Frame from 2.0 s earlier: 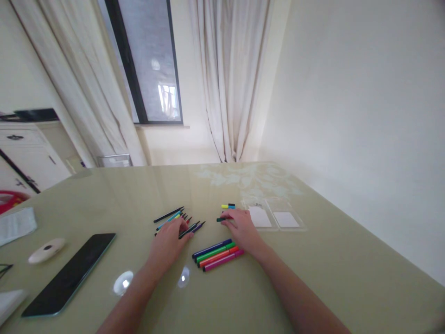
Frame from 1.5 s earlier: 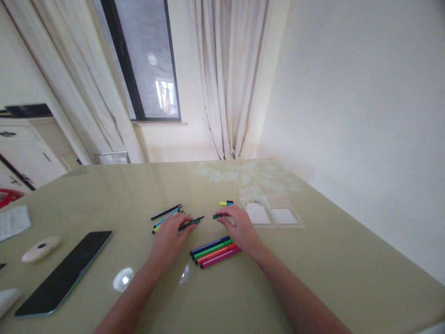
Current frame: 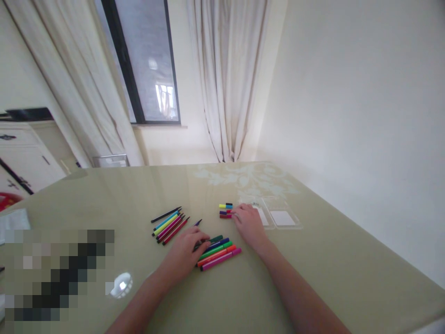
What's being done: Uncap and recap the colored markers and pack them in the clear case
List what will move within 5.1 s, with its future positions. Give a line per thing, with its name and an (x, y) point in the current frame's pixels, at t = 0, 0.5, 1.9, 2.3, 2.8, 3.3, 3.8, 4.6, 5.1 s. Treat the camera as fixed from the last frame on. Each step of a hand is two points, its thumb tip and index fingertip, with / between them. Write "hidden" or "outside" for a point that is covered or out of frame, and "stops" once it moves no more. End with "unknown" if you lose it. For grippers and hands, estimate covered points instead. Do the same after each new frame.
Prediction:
magenta marker: (171, 228) (175, 225) (206, 224) (207, 232) (209, 244) stops
brown marker: (177, 230) (177, 230) (177, 230) (177, 230) (177, 230) (181, 230) (197, 226) (205, 226) (207, 239)
magenta marker cap: (229, 212) (232, 219) (215, 220) (220, 224) hidden hidden hidden hidden hidden
brown marker cap: (223, 216) (223, 216) (223, 216) (223, 216) (225, 218) (228, 211) (216, 217) (214, 222) hidden
left hand: (211, 240)/(212, 242) (173, 219)/(172, 222) (199, 228)/(201, 227) (204, 234)/(205, 235) (175, 219)/(175, 222) (175, 225)/(175, 228) (199, 225)/(200, 227) (204, 229)/(208, 228) (201, 230)/(205, 234)
right hand: (234, 214)/(230, 213) (234, 217)/(232, 218) (217, 220)/(214, 220) (226, 209)/(221, 212) (227, 219)/(222, 219) (226, 213)/(223, 213) (220, 215)/(215, 217) (218, 216)/(214, 217) (228, 217)/(222, 211)

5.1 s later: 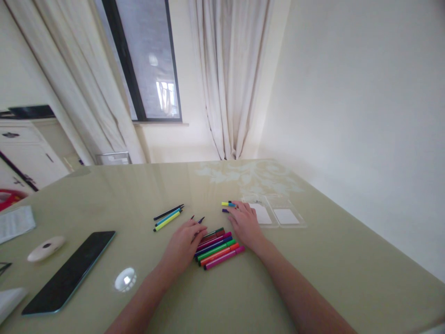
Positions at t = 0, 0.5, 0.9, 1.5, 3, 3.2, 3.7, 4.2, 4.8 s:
purple marker: (200, 221) (194, 222) (204, 221) (208, 222) (205, 231) stops
yellow marker: (168, 221) (168, 221) (168, 221) (168, 221) (190, 216) (204, 220) (210, 221) (203, 225) (200, 226)
purple marker cap: (225, 211) (225, 214) (220, 214) (218, 218) hidden hidden hidden hidden hidden
yellow marker cap: (225, 203) (225, 203) (225, 203) (225, 203) (223, 213) (221, 215) (218, 222) hidden hidden
left hand: (204, 229)/(208, 232) (192, 224)/(192, 225) (201, 224)/(201, 225) (202, 224)/(205, 224) (191, 216)/(191, 218) (201, 222)/(201, 226) (202, 224)/(202, 228) (200, 227)/(200, 229) (184, 221)/(184, 224)
right hand: (230, 216)/(225, 209) (228, 214)/(224, 215) (224, 214)/(221, 214) (222, 215)/(218, 216) (225, 214)/(223, 212) (224, 213)/(221, 213) (219, 221)/(216, 221) (241, 206)/(232, 204) (234, 213)/(231, 215)

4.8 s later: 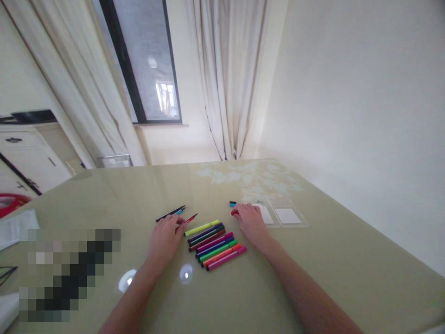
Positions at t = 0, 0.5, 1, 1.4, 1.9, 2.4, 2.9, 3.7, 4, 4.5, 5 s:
red marker: (186, 223) (206, 225) (209, 225) (212, 226) (207, 234) stops
light blue marker: (175, 214) (175, 214) (175, 214) (175, 214) (175, 214) (190, 215) (208, 223) (212, 245) stops
black marker: (170, 213) (170, 213) (170, 213) (170, 213) (170, 213) (170, 213) (170, 213) (170, 213) (172, 213) (203, 216) (207, 220)
red marker cap: (235, 212) (222, 217) (218, 222) (218, 224) hidden hidden hidden hidden hidden hidden hidden
light blue marker cap: (233, 206) (233, 206) (233, 206) (233, 206) (233, 206) (230, 211) (221, 218) hidden hidden hidden hidden
black marker cap: (233, 202) (233, 202) (233, 202) (233, 202) (233, 202) (233, 202) (233, 202) (233, 202) (232, 203) (227, 209) (221, 216)
left hand: (186, 222)/(186, 225) (204, 226)/(205, 229) (207, 227)/(208, 230) (208, 227)/(210, 229) (197, 221)/(198, 221) (188, 217)/(189, 218) (203, 224)/(205, 225) (196, 219)/(199, 217) (165, 217)/(166, 214) (196, 218)/(198, 217) (200, 221)/(204, 221)
right hand: (235, 214)/(232, 215) (223, 217)/(220, 217) (221, 220)/(217, 220) (220, 222)/(218, 222) (237, 206)/(232, 203) (231, 212)/(227, 211) (221, 216)/(218, 217) (230, 211)/(226, 213) (235, 211)/(230, 205) (229, 211)/(223, 210) (224, 214)/(218, 213)

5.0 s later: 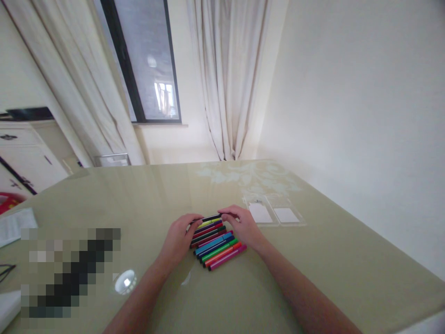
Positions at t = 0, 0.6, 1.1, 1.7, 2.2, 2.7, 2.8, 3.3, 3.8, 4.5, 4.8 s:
clear plastic case: (273, 212) (273, 212) (275, 211) (270, 213) (249, 219) (247, 229) (248, 230) (248, 231) (252, 231) stops
pink marker: (227, 258) (227, 258) (231, 255) (228, 249) (202, 236) (205, 242) (205, 241) (201, 228) (217, 239) (223, 231) (230, 223)
orange marker: (223, 254) (223, 254) (228, 252) (228, 246) (202, 234) (208, 236) stops
bright green marker: (220, 250) (220, 250) (226, 247) (229, 240) (205, 229) hidden hidden hidden hidden hidden (191, 240)
dark blue marker: (217, 248) (217, 248) (225, 243) (228, 235) (204, 226) hidden hidden hidden hidden hidden (196, 234)
dark green marker: (209, 237) (214, 235) (218, 234) (206, 232) (185, 223) hidden hidden hidden hidden hidden (187, 221)
magenta marker: (215, 240) (220, 237) (224, 234) (223, 229) (201, 220) hidden hidden hidden hidden hidden (192, 224)
brown marker: (209, 239) hidden hidden (206, 236) (185, 226) hidden hidden hidden hidden hidden (186, 225)
purple marker: (208, 229) (212, 226) (215, 223) (205, 226) (187, 216) stops
yellow marker: (207, 224) (207, 224) (205, 225) (206, 223) (196, 209) stops
red marker: (208, 233) (208, 233) (217, 227) (206, 229) (187, 219) stops
light blue marker: (213, 244) (213, 244) (222, 239) (224, 234) (200, 224) (176, 236) stops
black marker: (208, 219) (212, 225) (217, 230) (205, 231) (186, 221) hidden hidden hidden hidden hidden (188, 223)
left hand: (201, 219)/(204, 220) (209, 225)/(210, 227) (233, 255)/(215, 224) (239, 243)/(220, 217) (210, 231)/(200, 210) (214, 240)/(215, 236) (213, 239)/(215, 235) (212, 226)/(209, 231) (212, 219)/(208, 222) (214, 220)/(210, 220) (229, 244)/(223, 229)
right hand: (224, 213)/(218, 213) (221, 221)/(216, 221) (245, 203)/(243, 200) (260, 205)/(260, 206) (243, 213)/(241, 210) (247, 219)/(240, 211) (248, 219)/(241, 211) (240, 213)/(239, 210) (211, 232)/(207, 223) (217, 222)/(216, 216) (229, 214)/(228, 211)

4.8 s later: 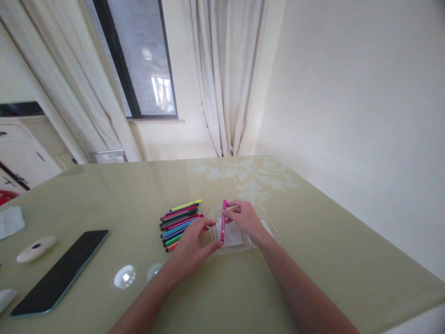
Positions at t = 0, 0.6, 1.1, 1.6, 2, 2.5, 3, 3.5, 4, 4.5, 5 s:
pink marker: (223, 221) (217, 231) stops
orange marker: (175, 246) (175, 246) (175, 246) (194, 235) (202, 225) (212, 219) (214, 221) (225, 216) (221, 232) stops
bright green marker: (176, 240) (176, 240) (176, 240) (176, 240) (176, 240) (176, 240) (176, 240) (176, 240) (176, 240) (176, 240) (185, 232)
left hand: (221, 242)/(216, 226) (223, 256)/(224, 238) (220, 244)/(220, 236) (203, 231)/(200, 234) (208, 219)/(208, 226) (209, 218)/(212, 226) (213, 222)/(215, 234) (216, 228)/(218, 230) (225, 254)/(224, 232) (223, 253)/(225, 235) (201, 226)/(201, 226)
right hand: (223, 211)/(223, 208) (216, 225)/(216, 218) (218, 224)/(217, 226) (221, 213)/(219, 217) (219, 209)/(217, 215) (222, 200)/(223, 207) (219, 204)/(221, 206) (225, 202)/(224, 203) (219, 220)/(217, 216) (220, 220)/(219, 222) (223, 216)/(221, 220)

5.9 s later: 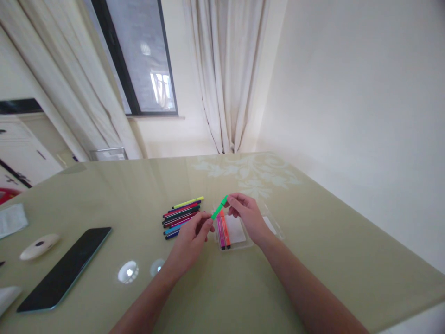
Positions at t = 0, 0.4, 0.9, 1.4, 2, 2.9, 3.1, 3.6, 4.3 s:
bright green marker: (216, 213) (220, 214) (231, 225) (230, 228) stops
dark blue marker: (173, 235) (173, 235) (173, 235) (173, 235) (193, 229) (221, 211) (230, 211) (235, 225) (233, 227)
light blue marker: (175, 229) (175, 229) (175, 229) (175, 229) (175, 229) (175, 229) (175, 229) (175, 229) (191, 222)
left hand: (213, 219)/(216, 220) (212, 219)/(219, 225) (229, 252)/(231, 233) (229, 250)/(233, 236) (200, 225)/(198, 226) (215, 222)/(218, 220) (222, 230)/(226, 224) (229, 249)/(238, 233) (196, 221)/(195, 219)
right hand: (226, 197)/(225, 203) (223, 200)/(222, 205) (227, 213)/(227, 212) (229, 219)/(230, 222) (229, 209)/(231, 214) (221, 203)/(220, 205) (229, 199)/(227, 200) (231, 215)/(231, 213) (232, 209)/(234, 213)

